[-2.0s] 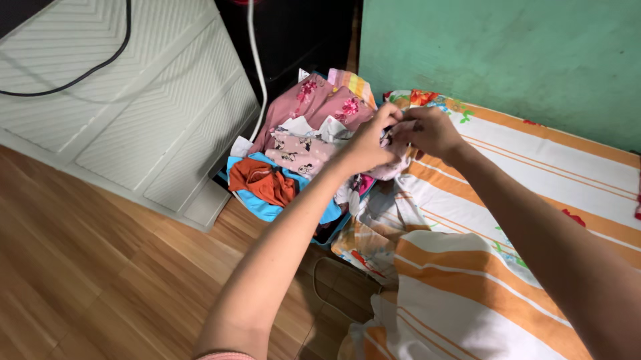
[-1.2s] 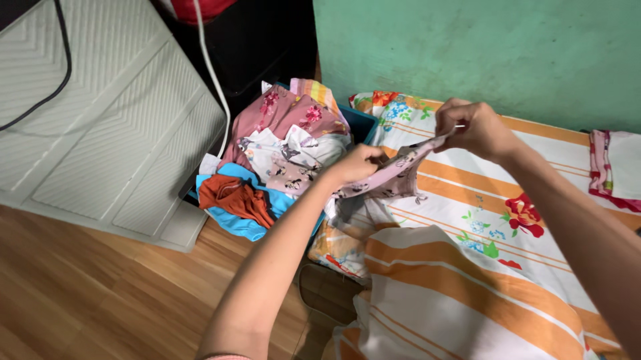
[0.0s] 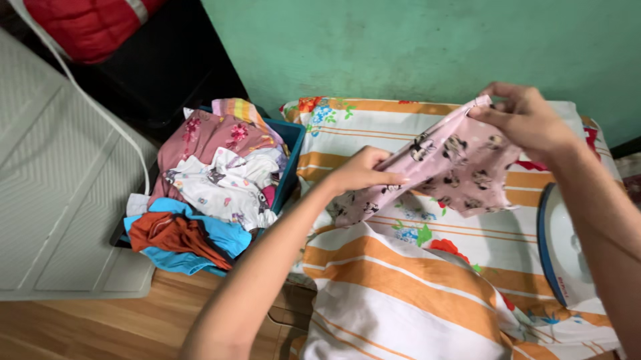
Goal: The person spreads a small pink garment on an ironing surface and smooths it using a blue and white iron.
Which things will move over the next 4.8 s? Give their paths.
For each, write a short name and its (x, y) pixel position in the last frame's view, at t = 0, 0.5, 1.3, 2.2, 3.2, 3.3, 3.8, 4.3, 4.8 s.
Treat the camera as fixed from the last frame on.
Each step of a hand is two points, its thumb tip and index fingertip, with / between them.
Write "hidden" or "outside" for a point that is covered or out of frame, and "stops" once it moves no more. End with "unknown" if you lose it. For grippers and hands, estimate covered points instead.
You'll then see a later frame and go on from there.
pink Minnie Mouse top: (446, 165) (485, 199) (420, 177) (420, 172) (417, 178) (416, 178) (417, 181) (420, 168) (425, 175)
left hand: (404, 181)/(399, 178) (362, 193)/(365, 196) (363, 117)/(357, 103) (371, 201)/(371, 193) (352, 136)/(344, 120) (353, 134)/(349, 118) (347, 129)/(349, 129) (358, 101)/(357, 108) (371, 123)/(369, 119)
right hand: (473, 112)/(470, 109) (547, 178)/(538, 182) (478, 117)/(489, 111) (470, 219)/(483, 195) (476, 132)/(479, 124) (473, 125)/(476, 117) (468, 128)/(471, 121) (498, 115)/(501, 117) (496, 122)/(495, 118)

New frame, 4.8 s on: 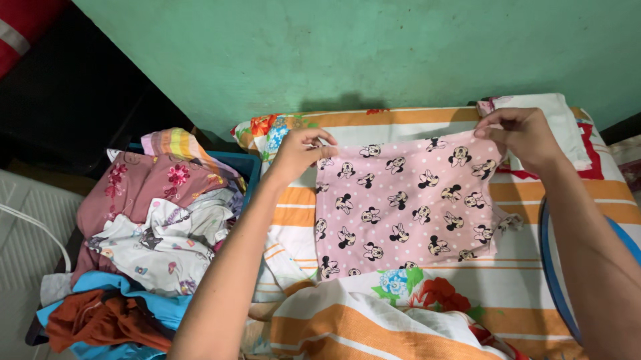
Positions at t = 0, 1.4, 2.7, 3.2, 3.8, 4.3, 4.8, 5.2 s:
pink Minnie Mouse top: (406, 207) (401, 206) (404, 202) (406, 204) (404, 202) (406, 201) (397, 212) (390, 189)
left hand: (334, 153)/(331, 147) (324, 152)/(322, 148) (327, 156)/(309, 153) (323, 161)/(321, 158) (321, 152)/(319, 148) (322, 141)/(325, 141) (316, 152)/(312, 151) (313, 126)/(307, 121)
right hand: (482, 134)/(480, 129) (462, 135)/(462, 127) (482, 127)/(476, 122) (476, 130)/(475, 124) (481, 120)/(481, 115) (503, 142)/(494, 140) (470, 153)/(467, 151) (450, 126)/(456, 122)

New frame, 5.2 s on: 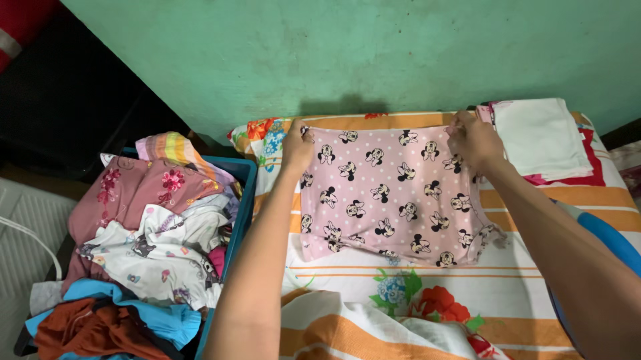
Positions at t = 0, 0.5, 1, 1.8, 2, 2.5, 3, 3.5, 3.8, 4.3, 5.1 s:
pink Minnie Mouse top: (389, 194) (391, 197) (395, 203) (392, 208) (394, 209) (395, 209) (391, 211) (396, 208) (396, 208) (383, 194) (389, 197)
blue and white iron: (599, 245) (599, 245) (599, 245) (599, 245) (599, 245) (599, 245) (599, 245) (581, 277) (547, 283) (571, 340) (497, 288)
left hand: (311, 130)/(306, 125) (329, 196)/(322, 165) (328, 249)/(326, 222) (324, 263)/(321, 244) (324, 271)/(319, 247) (318, 267)/(315, 238) (324, 260)/(312, 235) (330, 271)/(320, 232) (377, 229)/(381, 212) (486, 215)/(498, 211) (370, 197)/(362, 195)
right hand: (450, 132)/(456, 127) (447, 187)/(469, 155) (459, 263)/(493, 257) (475, 262)/(468, 251) (477, 272)/(478, 248) (474, 267)/(482, 256) (576, 275)/(633, 266) (586, 271)/(603, 282) (550, 274)/(567, 279) (578, 338)/(592, 321) (506, 288)/(523, 277)

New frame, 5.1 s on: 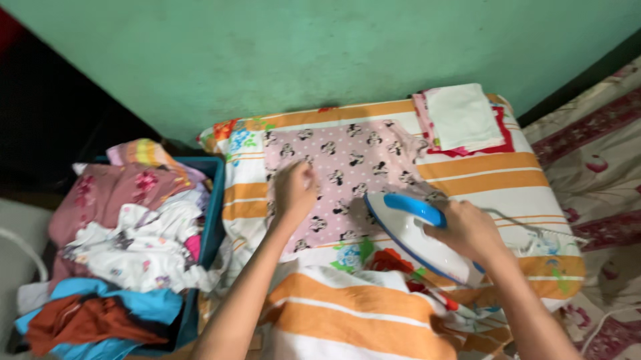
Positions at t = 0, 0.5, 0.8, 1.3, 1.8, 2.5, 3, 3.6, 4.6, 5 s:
pink Minnie Mouse top: (340, 180) (340, 180) (333, 173) (334, 171) (335, 167) (330, 160) (332, 155) (327, 155) (331, 174) (327, 166)
blue and white iron: (421, 235) (335, 231) (298, 234) (290, 241) (287, 237) (281, 227) (283, 219) (283, 209) (275, 205) (285, 219)
left hand: (315, 177)/(309, 176) (276, 244)/(251, 239) (278, 250)/(264, 250) (274, 250)/(260, 244) (273, 251)/(269, 250) stops
right hand: (425, 232)/(438, 223) (344, 224)/(361, 208) (315, 228)/(330, 206) (315, 234)/(329, 207) (306, 227)/(330, 201) (299, 215)/(324, 189) (299, 209)/(323, 186) (302, 206)/(322, 180) (291, 204)/(305, 178) (309, 219)/(322, 189)

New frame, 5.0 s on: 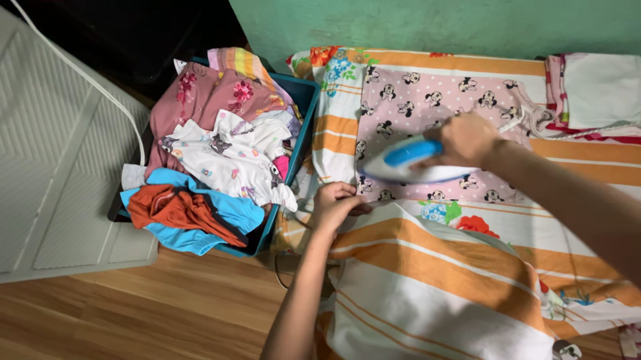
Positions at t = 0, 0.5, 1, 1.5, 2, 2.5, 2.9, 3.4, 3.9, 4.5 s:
pink Minnie Mouse top: (436, 122) (444, 132) (443, 129) (444, 132) (439, 134) (438, 133) (437, 125) (436, 170) stops
blue and white iron: (421, 161) (440, 177) (451, 171) (445, 177) (437, 183) (432, 174) (426, 162) (421, 139) (419, 125) (419, 135)
left hand: (361, 198)/(358, 196) (364, 198)/(361, 195) (369, 185)/(355, 180) (364, 190)/(372, 167) (370, 202)/(368, 170) (370, 206)/(368, 165) (370, 207)/(365, 183) (371, 209)/(374, 181) (367, 207)/(372, 170) (367, 209)/(370, 168)
right hand: (417, 172)/(434, 145) (431, 184)/(459, 159) (443, 176)/(469, 154) (434, 177)/(466, 161) (436, 193)/(454, 163) (430, 182)/(450, 152) (427, 170)/(448, 141) (409, 142)/(435, 122) (403, 125)/(434, 110) (409, 137)/(433, 117)

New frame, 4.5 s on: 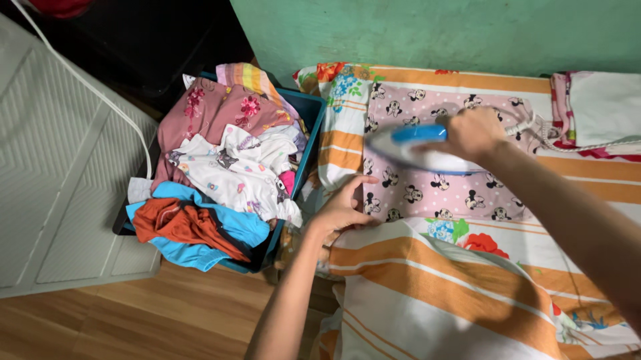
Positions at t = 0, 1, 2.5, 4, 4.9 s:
pink Minnie Mouse top: (441, 183) (447, 119) (442, 111) (446, 139) (437, 173)
blue and white iron: (426, 149) (421, 163) (431, 151) (433, 182) (432, 131)
left hand: (374, 224)/(377, 182) (377, 219)/(376, 175) (375, 219)/(370, 175) (372, 214)/(376, 200) (371, 215)/(375, 173)
right hand: (416, 152)/(440, 132) (405, 153)/(441, 151) (415, 146)/(452, 136) (423, 181)/(454, 163) (415, 118)/(452, 121)

